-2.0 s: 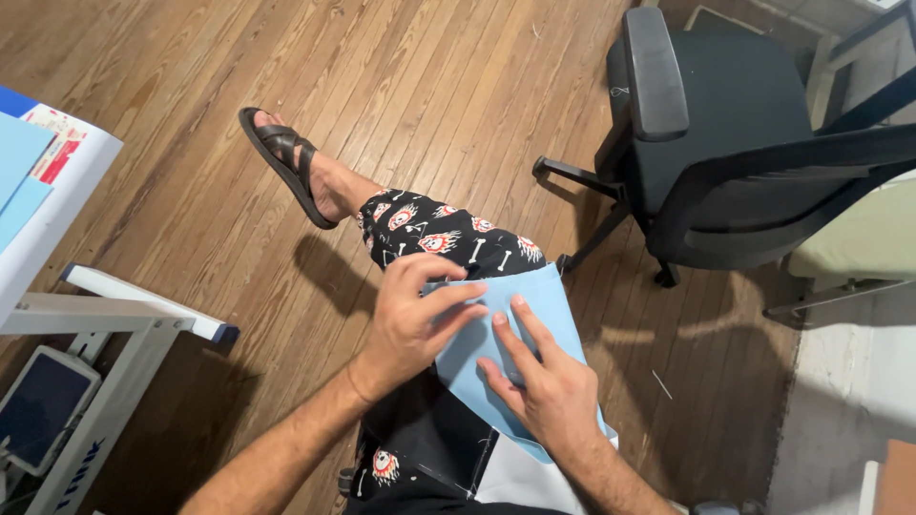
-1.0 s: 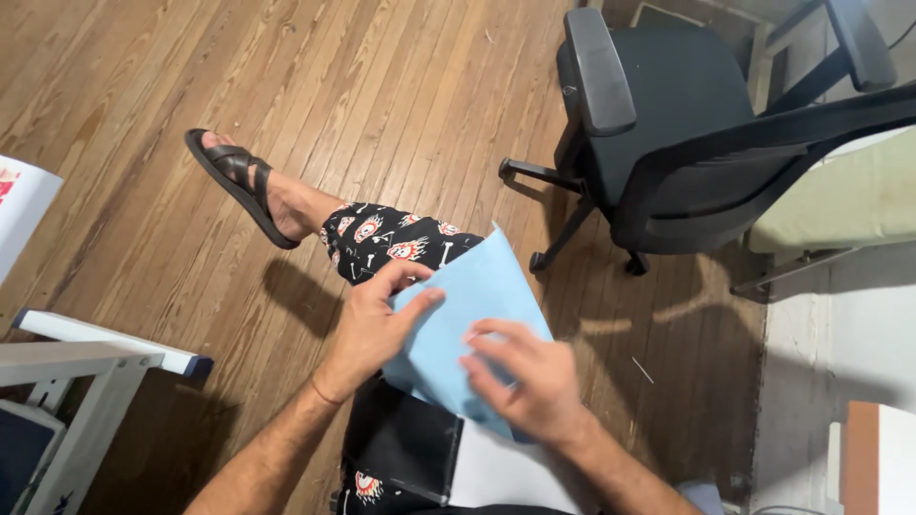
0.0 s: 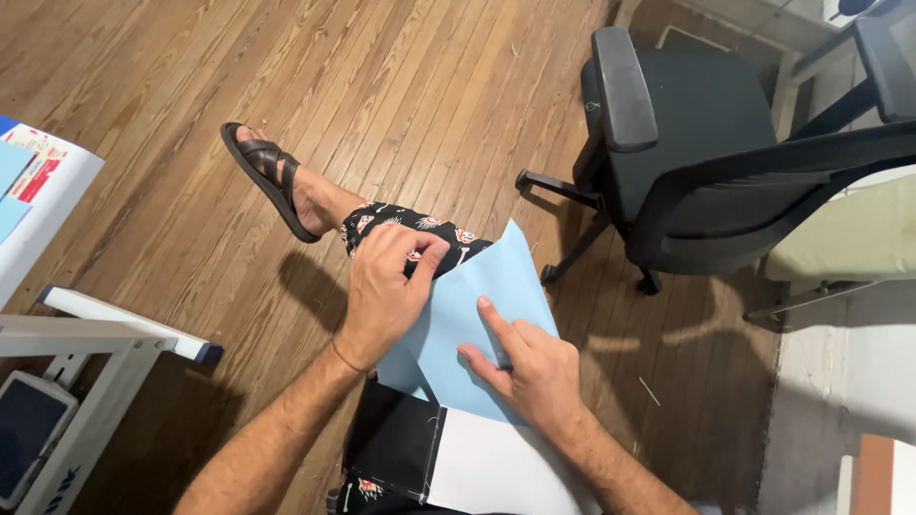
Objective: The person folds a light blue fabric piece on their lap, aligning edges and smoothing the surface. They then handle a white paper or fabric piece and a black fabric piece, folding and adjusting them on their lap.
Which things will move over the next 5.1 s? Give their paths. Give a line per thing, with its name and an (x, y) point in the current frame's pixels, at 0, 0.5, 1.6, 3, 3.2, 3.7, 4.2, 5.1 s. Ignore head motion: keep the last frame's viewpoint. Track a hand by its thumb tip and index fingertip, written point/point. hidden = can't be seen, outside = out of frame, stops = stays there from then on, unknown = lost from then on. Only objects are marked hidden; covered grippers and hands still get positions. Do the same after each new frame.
light blue fabric piece: (465, 332) (484, 328) (518, 351) (544, 357) (551, 362) stops
left hand: (446, 245)/(442, 251) (478, 268)/(473, 274) (539, 313)/(516, 245) (548, 319)/(507, 245) (555, 319)/(517, 246) (566, 322)/(529, 247) stops
right hand: (465, 344)/(484, 303) (466, 349)/(486, 304) (534, 300)/(543, 280) (642, 301)/(640, 296) (597, 323)/(595, 311) (621, 314)/(615, 301) (621, 317)/(611, 302) (616, 318)/(614, 323)

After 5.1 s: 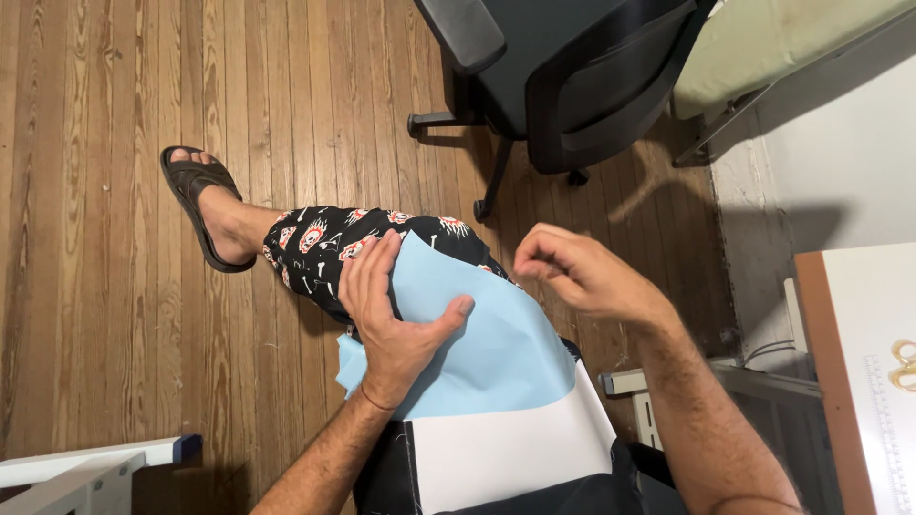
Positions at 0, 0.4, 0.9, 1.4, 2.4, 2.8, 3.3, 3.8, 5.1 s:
light blue fabric piece: (472, 343) (472, 345) (470, 346) (463, 344) (436, 338) (423, 343) (424, 344) (416, 349) (392, 337)
left hand: (475, 298)/(397, 239) (475, 298)/(397, 238) (475, 299)/(397, 238) (478, 306)/(394, 253) (386, 253)/(385, 246) (297, 265)/(291, 261) (370, 273)/(363, 256) (343, 240)/(339, 240) (303, 276)/(308, 270)
right hand: (522, 269)/(523, 272) (514, 275)/(511, 276) (513, 280)/(512, 276) (556, 219)/(559, 185) (417, 256)/(402, 260) (410, 250)/(396, 253) (400, 250)/(396, 257) (400, 255)/(398, 266) (465, 305)/(458, 302)

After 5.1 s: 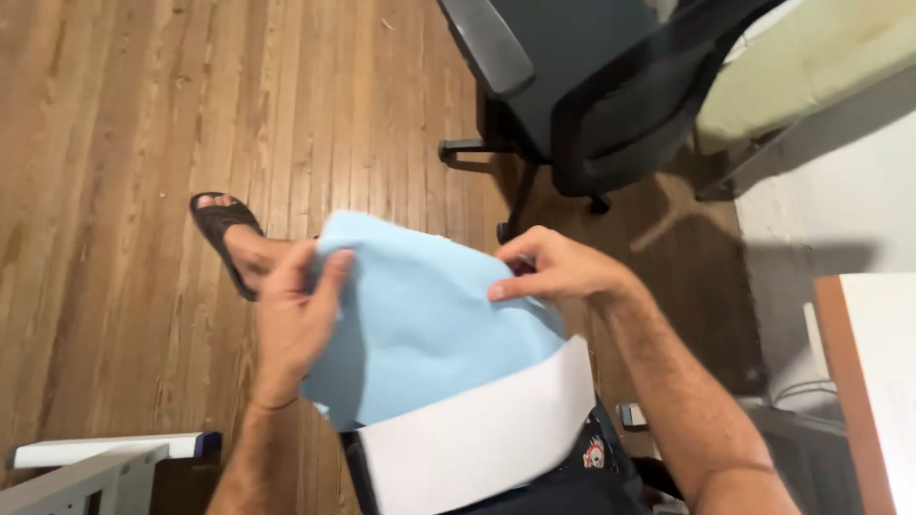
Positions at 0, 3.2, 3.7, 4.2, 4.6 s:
light blue fabric piece: (422, 322) hidden outside (569, 362) (504, 300)
right hand: (491, 297)/(484, 294) outside outside/(857, 476) (665, 419)/(672, 401) (581, 335)/(603, 308)

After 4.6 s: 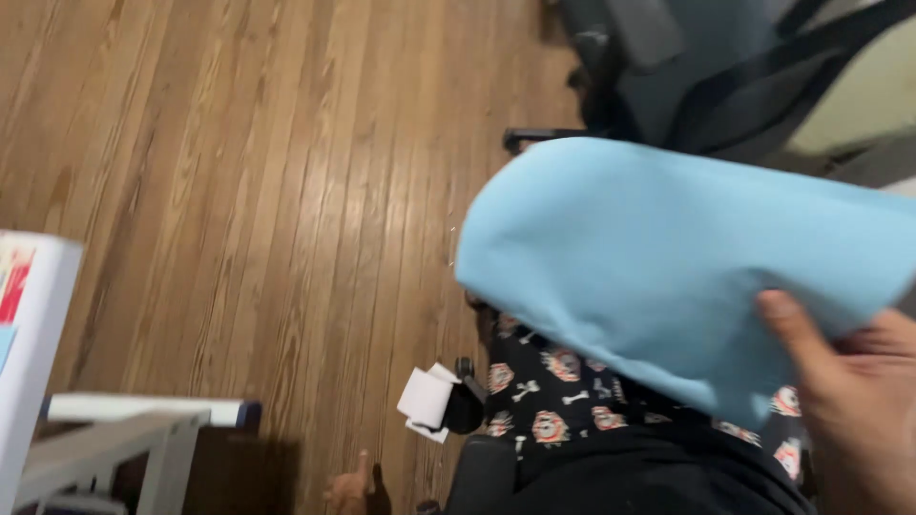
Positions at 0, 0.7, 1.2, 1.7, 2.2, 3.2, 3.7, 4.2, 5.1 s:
light blue fabric piece: (673, 265) (575, 251) (720, 258) (823, 360) outside outside outside stops
black and white fabric strip: (434, 401) (426, 413) (422, 364) (564, 227) (753, 338) (676, 434) (618, 396) (604, 401) (616, 399)
left hand: (364, 456)/(342, 491) (408, 410)/(410, 426) (421, 339)/(416, 348) (592, 210)/(579, 167) outside/(888, 382) (671, 331)/(668, 297) (683, 348)/(674, 333) (718, 357)/(733, 331) (739, 385)/(736, 371)
right hand: (768, 298)/(784, 277) (678, 257)/(686, 250) (824, 308)/(827, 270) outside/(882, 345) outside outside (775, 478)/(802, 489) (782, 499)/outside (779, 495)/outside

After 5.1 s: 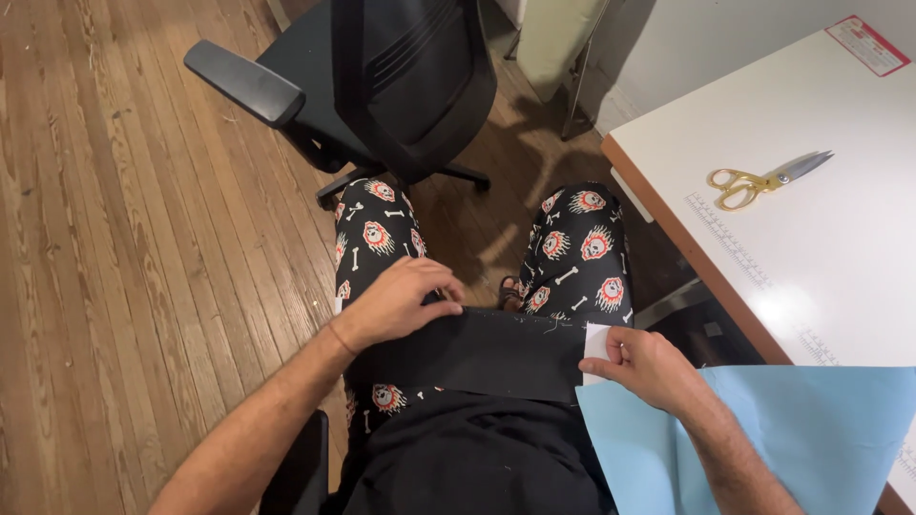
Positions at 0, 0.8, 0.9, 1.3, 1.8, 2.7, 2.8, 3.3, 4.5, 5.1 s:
black and white fabric strip: (479, 353) (459, 354) (459, 353) (459, 353) (461, 351) (465, 352) (464, 351) (476, 346) (484, 343) (472, 344)
left hand: (462, 311)/(459, 298) (413, 293)/(410, 240) (433, 311)/(443, 277) (367, 280)/(380, 265) (377, 316)/(388, 264) (386, 305)/(396, 294) (375, 295)/(389, 291) (349, 316)/(336, 257) (353, 309)/(353, 266) (288, 293)/(301, 253)
right hand: (585, 367)/(620, 366) (575, 363)/(609, 359) (573, 364)/(608, 359) (574, 363)/(609, 360) (576, 361)/(616, 359) (577, 358)/(621, 357) (577, 359)/(621, 358) (588, 361)/(633, 361) (596, 364)/(641, 365) (587, 362)/(631, 362)

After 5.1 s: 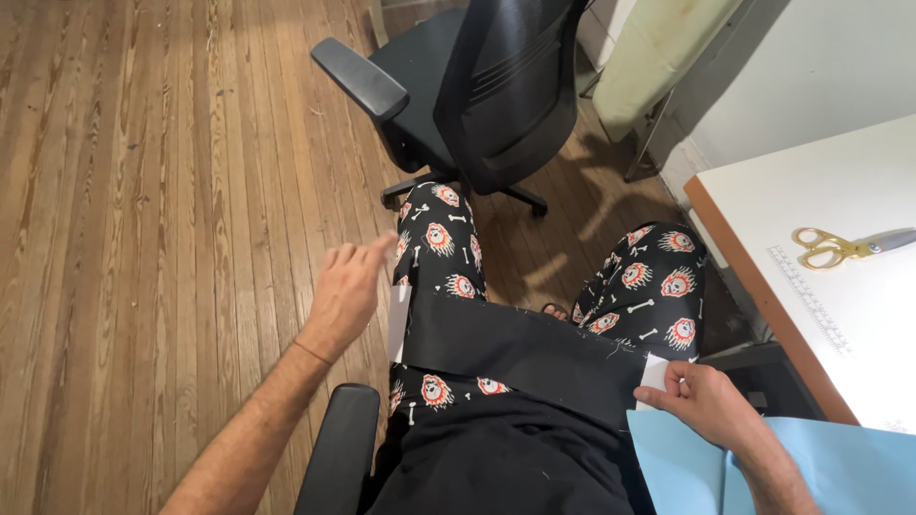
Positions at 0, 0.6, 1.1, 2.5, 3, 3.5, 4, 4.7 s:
black and white fabric strip: (522, 353) (522, 356) (518, 355) (506, 357) stops
left hand: (369, 268)/(390, 233) (429, 290)/(463, 268) (399, 282)/(420, 281) (430, 311)/(452, 274) (381, 281)/(396, 262) (408, 296)/(439, 283) (499, 334)/(501, 293) (453, 256)/(462, 241)
right hand: (637, 394)/(684, 402) (635, 392)/(683, 399) (633, 391)/(680, 399) (622, 383)/(668, 388) (622, 384)/(668, 388) (620, 382)/(667, 387) (622, 391)/(656, 393) (628, 394)/(664, 397)

